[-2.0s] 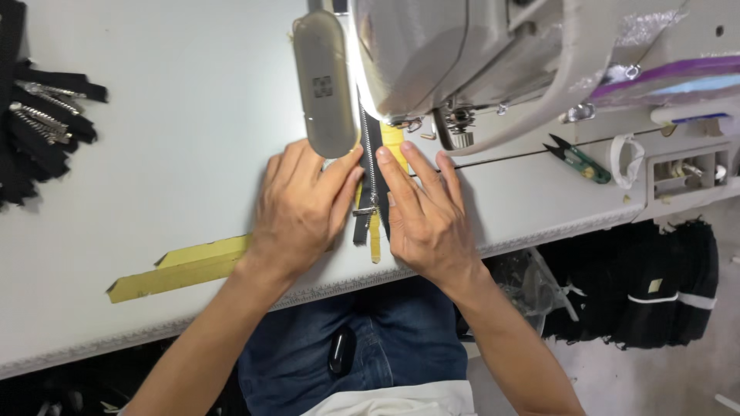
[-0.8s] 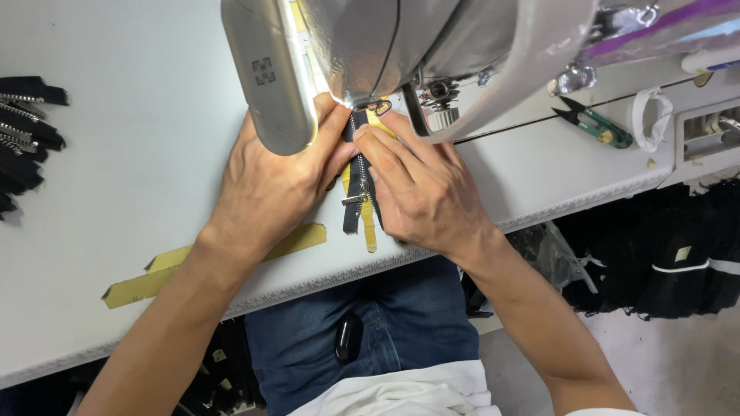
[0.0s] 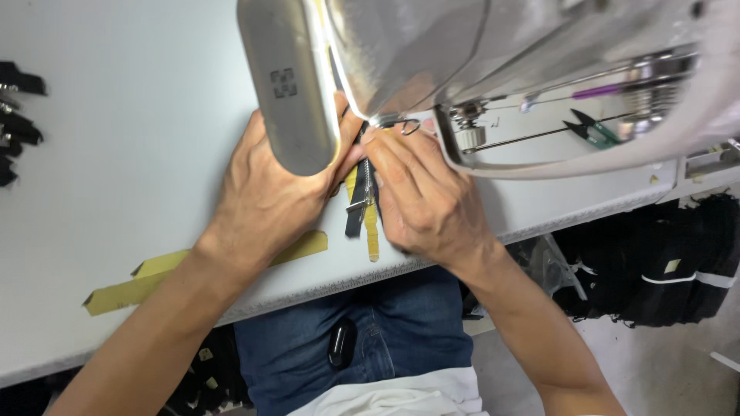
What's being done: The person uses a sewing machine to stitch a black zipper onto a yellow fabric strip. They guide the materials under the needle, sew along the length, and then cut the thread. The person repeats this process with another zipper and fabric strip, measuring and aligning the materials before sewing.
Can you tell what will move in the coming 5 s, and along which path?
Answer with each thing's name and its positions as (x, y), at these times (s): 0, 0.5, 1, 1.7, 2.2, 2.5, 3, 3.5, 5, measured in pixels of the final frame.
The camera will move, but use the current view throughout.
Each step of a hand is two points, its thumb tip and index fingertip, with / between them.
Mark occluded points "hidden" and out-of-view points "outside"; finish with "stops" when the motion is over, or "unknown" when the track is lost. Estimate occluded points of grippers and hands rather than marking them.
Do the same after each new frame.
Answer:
black zipper with metal teeth: (364, 162) (353, 132) (364, 133) (364, 123) (363, 121) (365, 120) (364, 121) (363, 119) (365, 124)
left hand: (363, 145)/(354, 108) (349, 116)/(313, 92) (357, 178)/(356, 152) (359, 167)/(354, 137) (362, 164)/(358, 125) (365, 160)/(359, 123) (368, 169)/(353, 148) (360, 162)/(356, 147) (361, 153)/(335, 117)
right hand: (385, 165)/(372, 140) (376, 149)/(362, 115) (420, 161)/(397, 134) (382, 173)/(369, 141) (386, 169)/(372, 139) (387, 170)/(376, 139) (397, 170)/(381, 142) (392, 170)/(372, 150) (427, 162)/(422, 125)

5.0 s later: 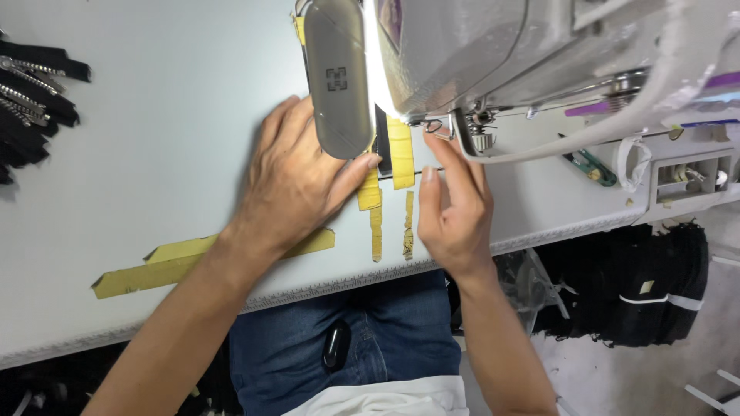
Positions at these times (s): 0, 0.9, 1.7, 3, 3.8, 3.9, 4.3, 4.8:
black zipper with metal teeth: (382, 133) (382, 125) (399, 146) (390, 160) (377, 158) (378, 158) (384, 157) (386, 147)
left hand: (375, 158)/(355, 125) (364, 149)/(375, 131) (374, 138)/(390, 131) (378, 157)/(374, 157) (359, 142)/(350, 138) (359, 140)/(348, 141) (367, 139)/(343, 132) (379, 127)/(371, 120)
right hand: (434, 170)/(431, 137) (388, 164)/(390, 161) (401, 178)/(401, 166) (395, 146)/(384, 132) (373, 156)/(370, 141) (372, 156)/(368, 143) (383, 156)/(375, 142) (390, 152)/(381, 136)

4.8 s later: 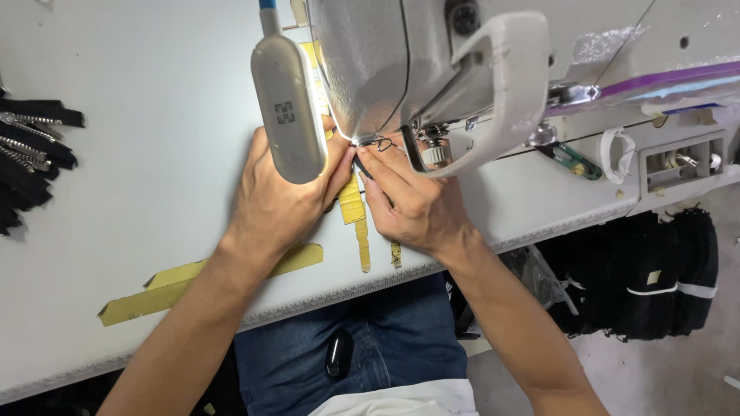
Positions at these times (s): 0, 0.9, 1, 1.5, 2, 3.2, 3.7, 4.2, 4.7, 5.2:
black zipper with metal teeth: (361, 164) (353, 148) (355, 153) (355, 130) (356, 141) (299, 89) (323, 104) (287, 73) (285, 43) (281, 42)
left hand: (351, 146)/(344, 140) (345, 157)/(327, 141) (342, 161)/(339, 136) (331, 157)/(342, 147) (336, 124)/(319, 103) (304, 142)/(314, 136) (321, 150)/(328, 134) (322, 177)/(337, 158) (314, 168)/(332, 145) (302, 147)/(306, 141)
right hand: (366, 168)/(356, 154) (360, 164)/(355, 139) (355, 171)/(353, 137) (368, 174)/(360, 153) (373, 167)/(358, 158) (350, 184)/(350, 169) (353, 189)/(347, 160) (357, 194)/(361, 172) (358, 171)/(365, 164) (356, 172)/(362, 160)

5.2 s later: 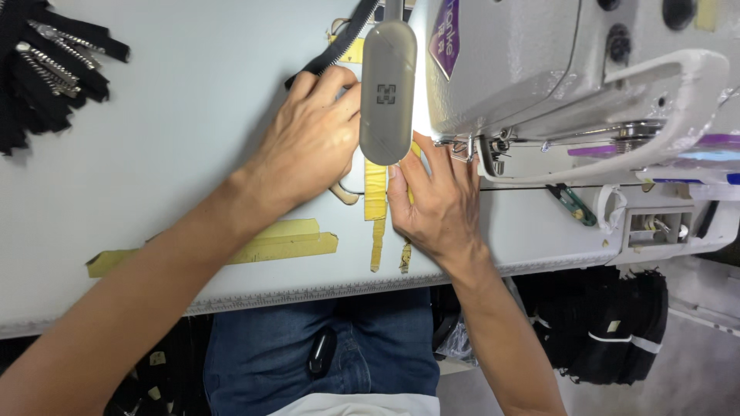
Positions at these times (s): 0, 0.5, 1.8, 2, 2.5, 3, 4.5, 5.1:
black zipper with metal teeth: (356, 25) (353, 30) outside outside (304, 190) (317, 207) (386, 213) (387, 207)
left hand: (342, 132)/(348, 127) (348, 125)/(347, 144) (374, 53)/(391, 49) outside (254, 194)/(289, 177) (311, 206)/(272, 169) (385, 224)/(369, 174) (383, 226)/(371, 177)
right hand: (397, 166)/(403, 157) (400, 167)/(399, 151) (402, 162)/(411, 137) (408, 162)/(414, 135) (401, 165)/(403, 152) (316, 166)/(332, 139) (403, 179)/(395, 160) (402, 181)/(398, 151)

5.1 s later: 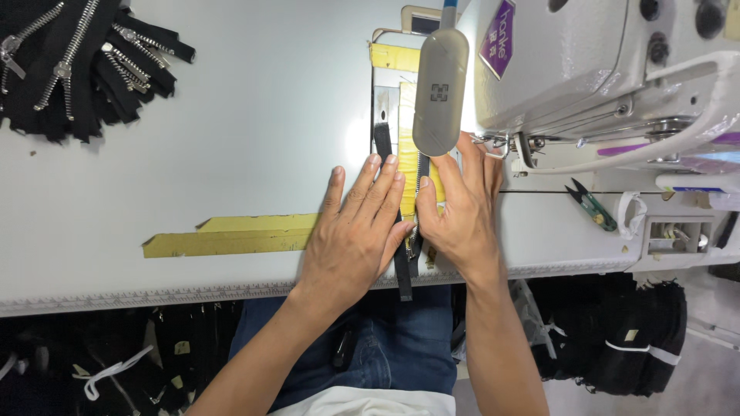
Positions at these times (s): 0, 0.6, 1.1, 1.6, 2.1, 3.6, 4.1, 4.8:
black zipper with metal teeth: (412, 208) (406, 205) (381, 184) stops
black fabric strip: hidden hidden hidden hidden (320, 294) (269, 252) stops
left hand: (412, 223)/(402, 177) (409, 224)/(395, 179) outside outside (286, 361)/(319, 342) (215, 256)/(202, 262) (214, 251)/(198, 261) (191, 247)/(180, 261)
right hand: (431, 181)/(428, 154) (428, 175)/(425, 144) (454, 240)/(448, 226) (449, 246)/(440, 233) (359, 362)/(362, 296) (364, 246)/(357, 239) stops

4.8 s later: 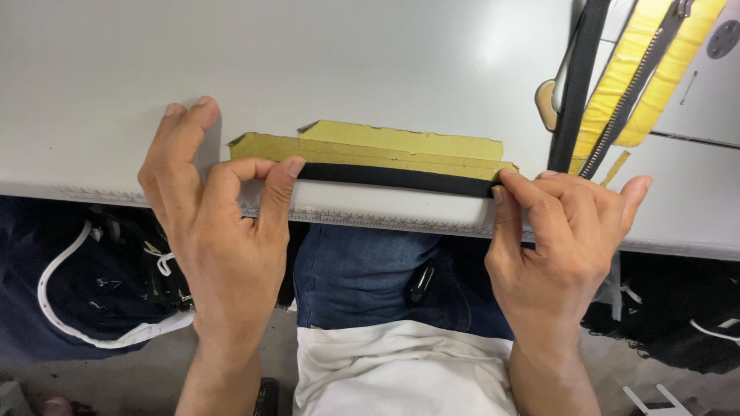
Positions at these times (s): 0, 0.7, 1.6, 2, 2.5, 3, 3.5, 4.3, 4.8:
left hand: (296, 162)/(274, 174) (315, 164)/(268, 171) (388, 232)/(379, 190) (388, 233)/(378, 192) (402, 237)/(393, 194) (401, 231)/(410, 198) (406, 227)/(402, 190) (385, 230)/(363, 181) (311, 215)/(282, 163)
right hand: (506, 186)/(501, 181) (511, 185)/(524, 173) (489, 230)/(467, 202) (476, 230)/(449, 196) (469, 231)/(447, 195) (470, 235)/(442, 192) (504, 225)/(489, 204) (529, 240)/(507, 207) (526, 242)/(504, 206)

